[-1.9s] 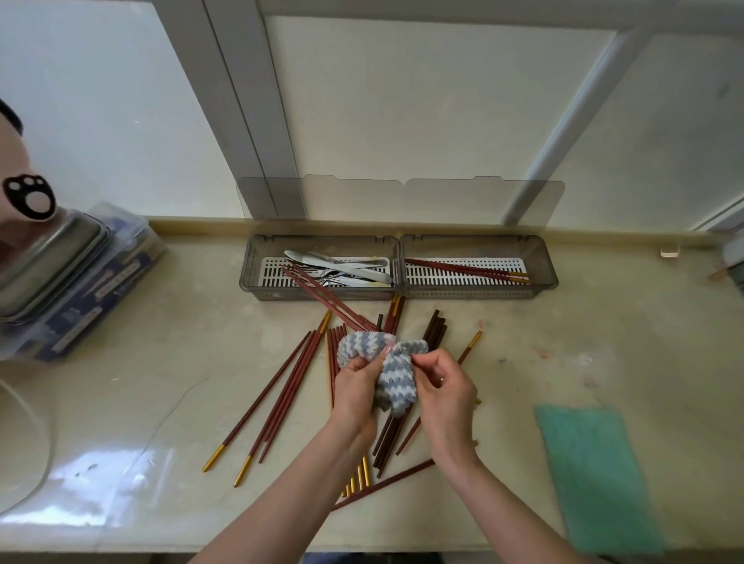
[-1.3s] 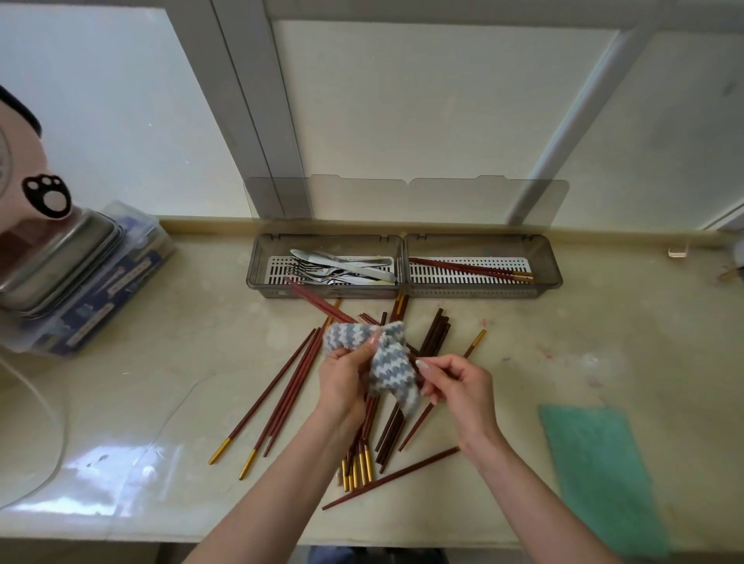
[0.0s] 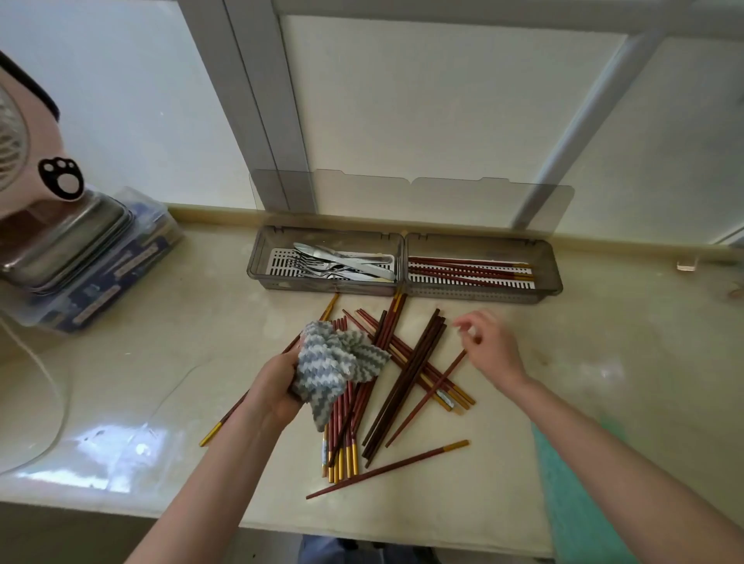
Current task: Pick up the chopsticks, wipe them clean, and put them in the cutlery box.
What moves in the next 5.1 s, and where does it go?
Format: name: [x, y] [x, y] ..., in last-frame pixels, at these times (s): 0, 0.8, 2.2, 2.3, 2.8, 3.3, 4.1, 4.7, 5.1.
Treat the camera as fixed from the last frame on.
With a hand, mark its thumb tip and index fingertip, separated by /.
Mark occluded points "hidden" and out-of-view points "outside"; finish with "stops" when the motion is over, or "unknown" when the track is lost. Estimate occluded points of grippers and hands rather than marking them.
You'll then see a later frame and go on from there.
grey and white zigzag cloth: [331, 366] [265, 366] [309, 350] [316, 349] [311, 347] [306, 338] [219, 302] [324, 357] [298, 337]
red gold-tipped chopstick pair: [378, 355] [378, 363] [340, 373] [345, 378] [330, 359] [298, 325] [377, 342] [301, 325] [310, 336]
left hand: [312, 353]/[330, 349] [255, 359]/[274, 344] [301, 341]/[307, 322] [309, 341]/[322, 329] [300, 332]/[305, 330] [300, 329]/[302, 326] [205, 295]/[206, 291] [323, 344]/[326, 337] [293, 322]/[290, 323]
right hand: [464, 333]/[452, 327] [393, 351]/[373, 347] [337, 367]/[331, 383] [336, 367]/[328, 381] [336, 373]/[333, 382] [372, 364]/[360, 375] [427, 382]/[424, 396] [353, 383]/[345, 390] [368, 386]/[355, 396]

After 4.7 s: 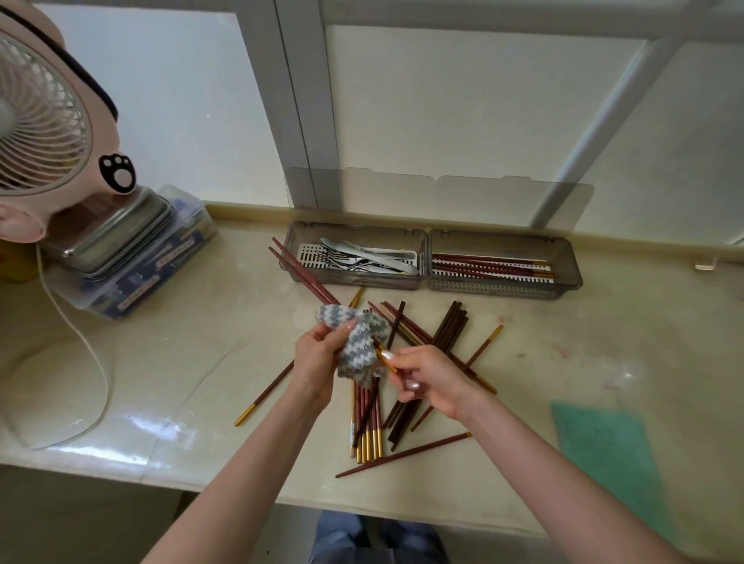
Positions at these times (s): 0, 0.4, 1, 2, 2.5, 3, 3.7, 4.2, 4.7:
grey and white zigzag cloth: [357, 340] [332, 321] [364, 328] [422, 335] [395, 360] [372, 358] [263, 332] [223, 370] [227, 377]
red gold-tipped chopstick pair: [337, 308] [344, 319] [370, 312] [443, 255] [506, 245] [492, 266] stops
red gold-tipped chopstick pair: [466, 366] [466, 366] [466, 366] [466, 366] [466, 366] [466, 366] [353, 337] [288, 360] [277, 370]
left hand: [356, 326]/[359, 321] [328, 307]/[325, 308] [354, 313]/[363, 315] [437, 340]/[423, 336] [406, 345]/[400, 346] [356, 348]/[363, 348] [236, 311]/[250, 307] [185, 352]/[203, 346] [194, 377]/[208, 373]
right hand: [385, 364]/[378, 369] [398, 367]/[387, 377] [414, 363]/[403, 369] [427, 288]/[427, 279] [531, 255]/[525, 253] [489, 321]/[472, 324] [382, 323]/[378, 321] [359, 334]/[340, 333] [350, 338]/[338, 335]

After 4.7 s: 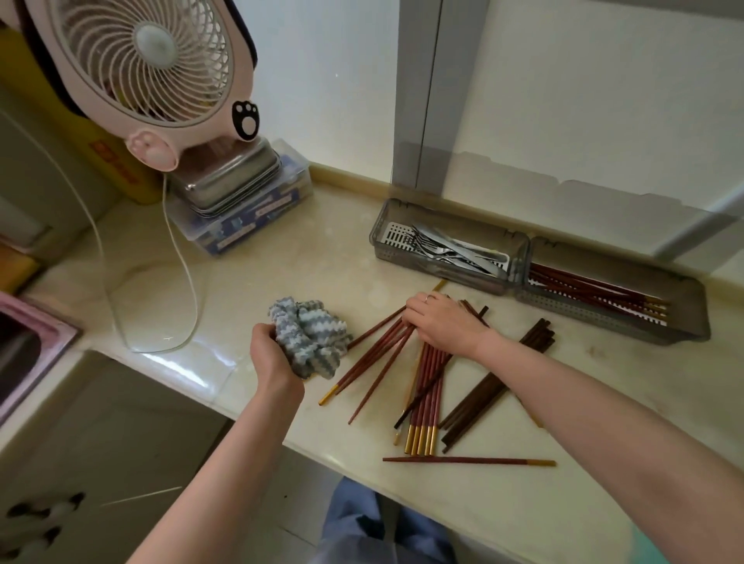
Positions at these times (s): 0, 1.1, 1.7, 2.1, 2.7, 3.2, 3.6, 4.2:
grey and white zigzag cloth: [309, 336] [437, 325] [407, 281] [425, 321] [423, 305] [387, 269] [441, 338] [466, 332]
red gold-tipped chopstick pair: [386, 349] [457, 339] [459, 337] [439, 323] [437, 319] [449, 341] [433, 299] [522, 273]
left hand: [281, 328]/[295, 328] [441, 319]/[443, 316] [414, 275]/[413, 277] [430, 315]/[425, 315] [430, 299]/[424, 297] [392, 266]/[389, 268] [443, 333]/[446, 331] [499, 353]/[480, 338]
right hand: [423, 328]/[412, 322] [449, 365]/[444, 392] [470, 370]/[458, 400] [463, 368]/[448, 375] [461, 370]/[453, 368] [470, 378]/[459, 382] [452, 357]/[450, 353] [519, 299]/[507, 289]

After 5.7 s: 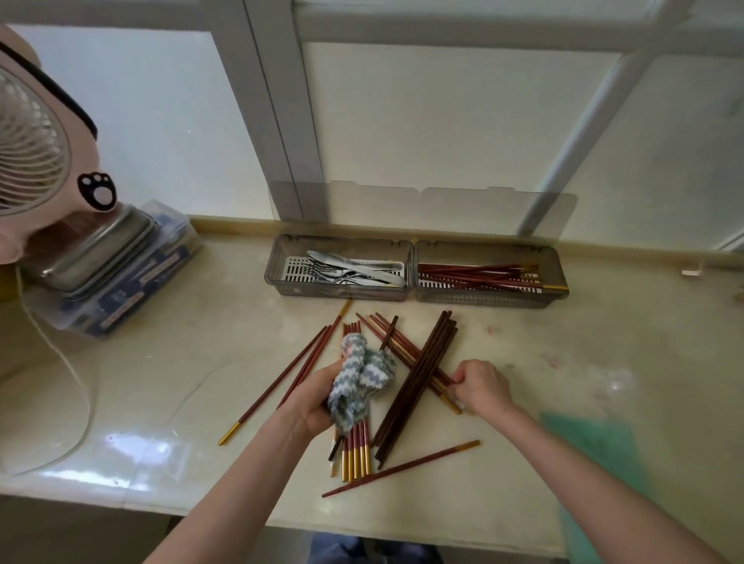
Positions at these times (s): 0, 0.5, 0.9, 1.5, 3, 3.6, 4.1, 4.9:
grey and white zigzag cloth: [358, 380] [366, 378] [374, 357] [336, 308] [381, 357] [410, 373] [402, 359] [400, 354]
red gold-tipped chopstick pair: [424, 362] [511, 362] [421, 357] [389, 366] [357, 310] [505, 212] [491, 273] [481, 270]
left hand: [361, 363]/[378, 373] [368, 360]/[385, 368] [369, 343]/[388, 341] [332, 300]/[331, 295] [380, 350]/[387, 351] [428, 370]/[417, 371] [414, 347]/[410, 355] [408, 339]/[405, 344]
right hand: [453, 386]/[453, 381] [560, 355]/[552, 346] [454, 392]/[450, 390] [424, 416]/[420, 424] [390, 364]/[400, 360] [490, 231]/[484, 230] [500, 280]/[502, 259] [467, 270]/[469, 286]

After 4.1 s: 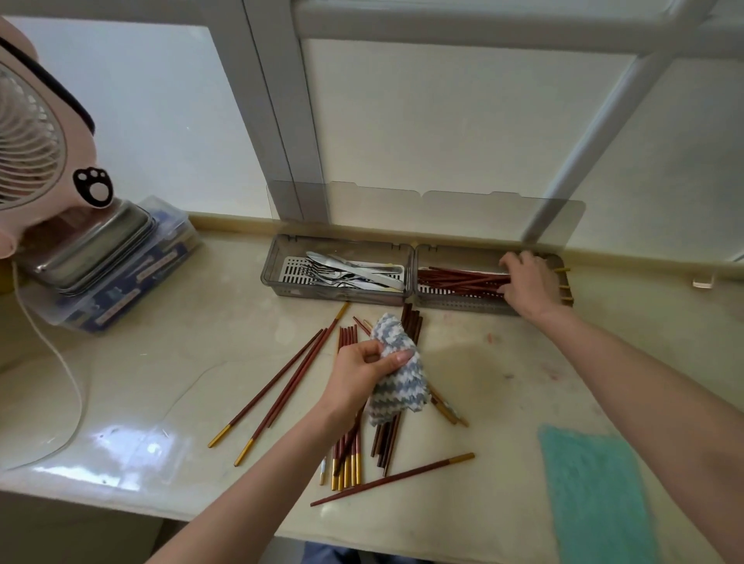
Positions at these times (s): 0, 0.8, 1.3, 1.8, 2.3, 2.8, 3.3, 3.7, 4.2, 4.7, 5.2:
grey and white zigzag cloth: [396, 369] [395, 363] [321, 375] [259, 370] [274, 368] [287, 357] [315, 349] [316, 349] [249, 310] [327, 351] [339, 362]
red gold-tipped chopstick pair: [355, 436] [355, 436] [355, 436] [355, 436] [331, 412] [314, 338] [274, 338] [274, 338] [294, 366] [302, 336] [305, 314]
dark brown single chopstick: [362, 396] [362, 396] [362, 396] [349, 418] [365, 432] [375, 432] stops
left hand: [409, 357]/[405, 364] [403, 348]/[400, 352] [312, 368]/[327, 365] [248, 348]/[271, 339] [265, 348]/[285, 343] [278, 337]/[297, 335] [310, 334]/[314, 333] [309, 340]/[309, 336] [239, 304]/[238, 298] [326, 350]/[327, 348] [335, 350]/[336, 347]
right hand: [503, 288]/[506, 266] [469, 277]/[471, 292] [424, 313]/[416, 304] [341, 370]/[363, 365] [340, 375]/[351, 378] [343, 304]/[348, 297] [330, 317]/[336, 311] [327, 371]/[330, 399] [334, 385]/[351, 417] [329, 380]/[332, 391] [347, 360]/[355, 363]

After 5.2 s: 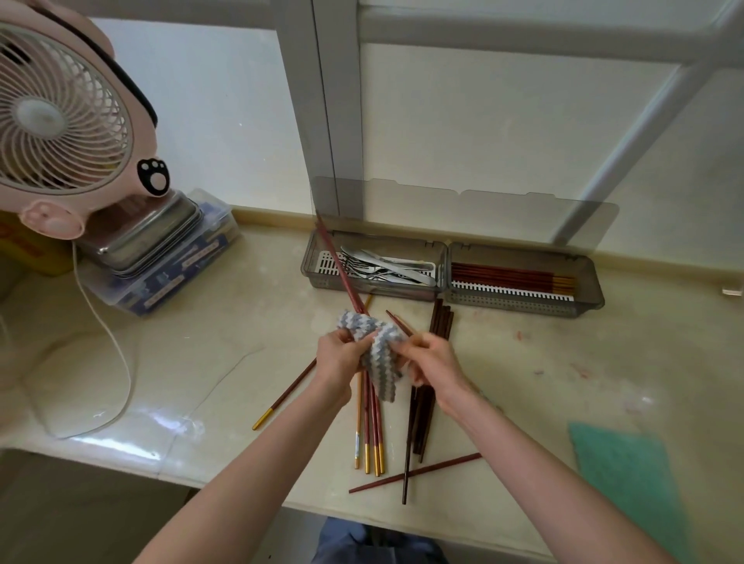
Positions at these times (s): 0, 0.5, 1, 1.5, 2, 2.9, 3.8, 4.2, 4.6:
grey and white zigzag cloth: [379, 349] [408, 355] [400, 361] [307, 339] [238, 354] [241, 354] [327, 348] [334, 331] [340, 335]
red gold-tipped chopstick pair: [355, 300] [440, 291] [509, 265] [511, 280] stops
red gold-tipped chopstick pair: [329, 368] [329, 368] [329, 368] [329, 368] [336, 351] [314, 371] [334, 336] [335, 314] [346, 322]
left hand: [376, 338]/[376, 335] [430, 353]/[416, 347] [409, 344]/[404, 343] [298, 311]/[309, 315] [214, 324]/[231, 325] [230, 322]/[247, 327] [325, 332]/[341, 339] [341, 315]/[341, 316] [348, 317]/[345, 320]
right hand: [389, 347]/[394, 351] [427, 299]/[420, 299] [542, 276]/[526, 270] [397, 318]/[375, 315] [383, 309]/[369, 305] [308, 395]/[318, 391] [337, 349]/[332, 362] [362, 352]/[350, 366] [377, 370]/[364, 382]

